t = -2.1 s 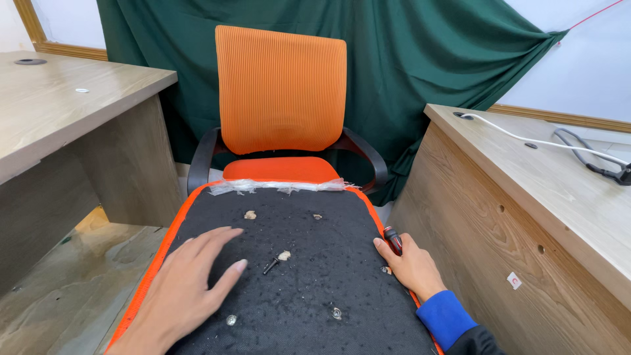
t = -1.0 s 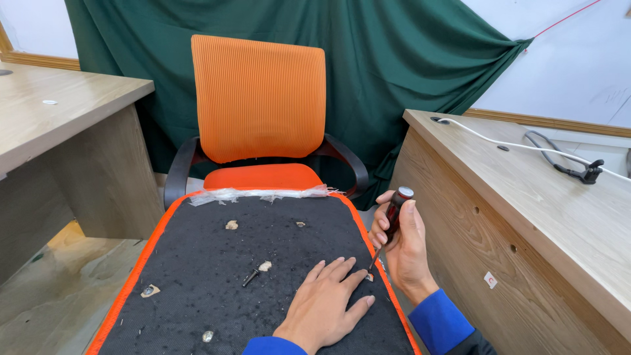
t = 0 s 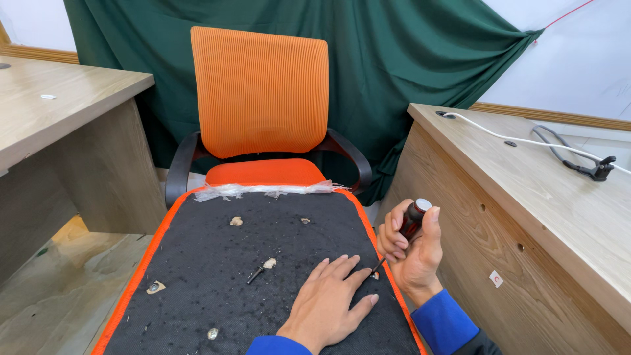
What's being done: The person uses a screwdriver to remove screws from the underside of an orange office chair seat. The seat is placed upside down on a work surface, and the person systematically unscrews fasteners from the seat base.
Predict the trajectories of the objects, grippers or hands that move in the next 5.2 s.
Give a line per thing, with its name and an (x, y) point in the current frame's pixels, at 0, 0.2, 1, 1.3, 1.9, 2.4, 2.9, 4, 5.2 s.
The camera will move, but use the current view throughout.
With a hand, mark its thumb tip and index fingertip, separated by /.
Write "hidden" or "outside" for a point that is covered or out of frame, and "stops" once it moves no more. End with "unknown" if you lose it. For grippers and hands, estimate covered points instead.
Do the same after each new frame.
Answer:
red and black screwdriver: (405, 233) (401, 231) (400, 227) (402, 227) (396, 225) (392, 229) (380, 224) (385, 215) (385, 217)
left hand: (374, 300)/(366, 270) (372, 300)/(364, 271) (363, 295)/(357, 265) (347, 286)/(354, 269) (347, 287)/(351, 269) stops
right hand: (443, 208)/(399, 228) (436, 204)/(395, 227) (422, 188)/(399, 219) (424, 188)/(402, 219) (415, 184)/(396, 217) (399, 212)/(393, 228) (397, 181)/(377, 201) (407, 197)/(376, 210) (410, 197)/(376, 201)

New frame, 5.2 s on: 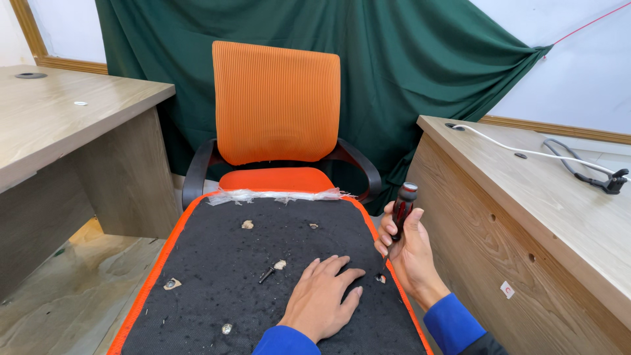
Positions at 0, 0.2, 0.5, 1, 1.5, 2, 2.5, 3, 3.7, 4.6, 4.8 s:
red and black screwdriver: (396, 225) (395, 224) (397, 224) (400, 224) (395, 226) (395, 230) (402, 229) (409, 230) stops
right hand: (422, 206)/(387, 209) (420, 206)/(389, 209) (419, 206)/(388, 207) (423, 210)/(392, 209) (416, 211)/(385, 212) (416, 222)/(393, 217) (416, 224)/(397, 219) (428, 220)/(407, 215) (442, 221)/(406, 218) (428, 221)/(405, 213) (435, 215)/(400, 214)

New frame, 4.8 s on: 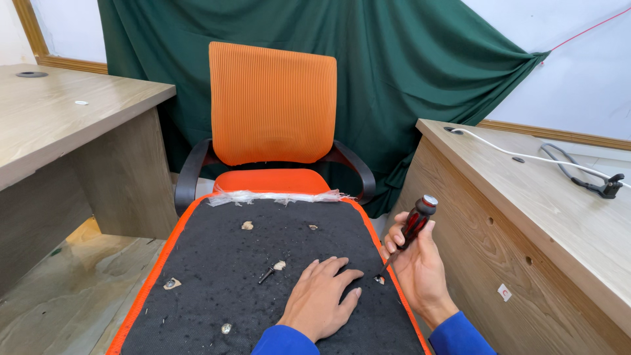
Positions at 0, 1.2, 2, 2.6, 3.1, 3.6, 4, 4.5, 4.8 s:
right hand: (434, 217)/(399, 216) (429, 221)/(411, 222) (435, 222)/(403, 220) (444, 224)/(407, 222) (441, 220)/(404, 221) (438, 219)/(401, 218) (428, 213)/(395, 212) stops

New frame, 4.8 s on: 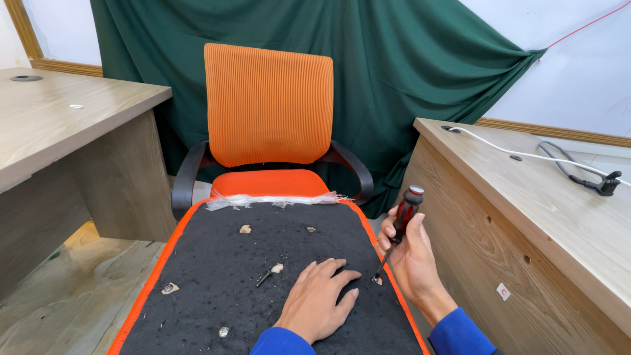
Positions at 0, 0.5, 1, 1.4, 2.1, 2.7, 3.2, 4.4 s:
right hand: (423, 214)/(392, 215) (424, 208)/(388, 211) (424, 208)/(390, 213) (428, 209)/(391, 212) (434, 208)/(395, 212) (428, 210)/(392, 213) (427, 213)/(391, 214) (434, 205)/(396, 212)

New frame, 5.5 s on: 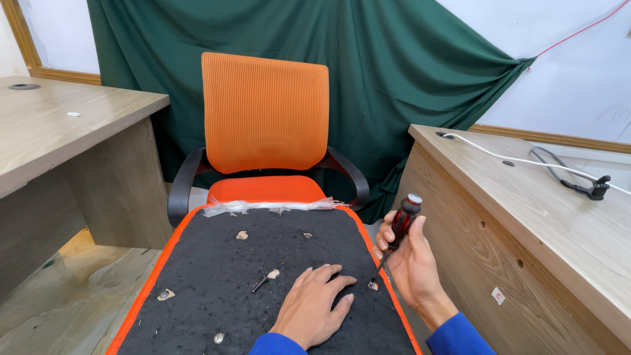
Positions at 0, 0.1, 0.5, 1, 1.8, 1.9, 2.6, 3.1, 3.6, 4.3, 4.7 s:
right hand: (424, 212)/(388, 217) (425, 216)/(392, 215) (420, 216)/(400, 217) (427, 214)/(397, 213) (431, 212)/(395, 214) (425, 215)/(399, 215) (425, 216)/(400, 213) (436, 210)/(398, 212) (430, 218)/(404, 215) (429, 216)/(404, 211) (434, 215)/(402, 210)

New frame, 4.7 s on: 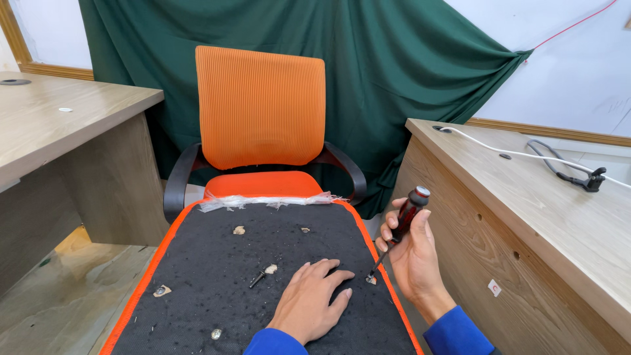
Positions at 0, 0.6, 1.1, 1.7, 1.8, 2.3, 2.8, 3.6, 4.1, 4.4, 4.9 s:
red and black screwdriver: (401, 225) (400, 226) (388, 222) (390, 221) (392, 221) stops
right hand: (429, 210)/(398, 205) (426, 211)/(399, 208) (414, 194)/(377, 206) (413, 201)/(384, 204) (418, 197)/(383, 205) (412, 202)/(391, 201) (421, 199)/(386, 204) (420, 201)/(386, 205) (421, 205)/(384, 206) (416, 205)/(382, 211) (412, 212)/(387, 213)

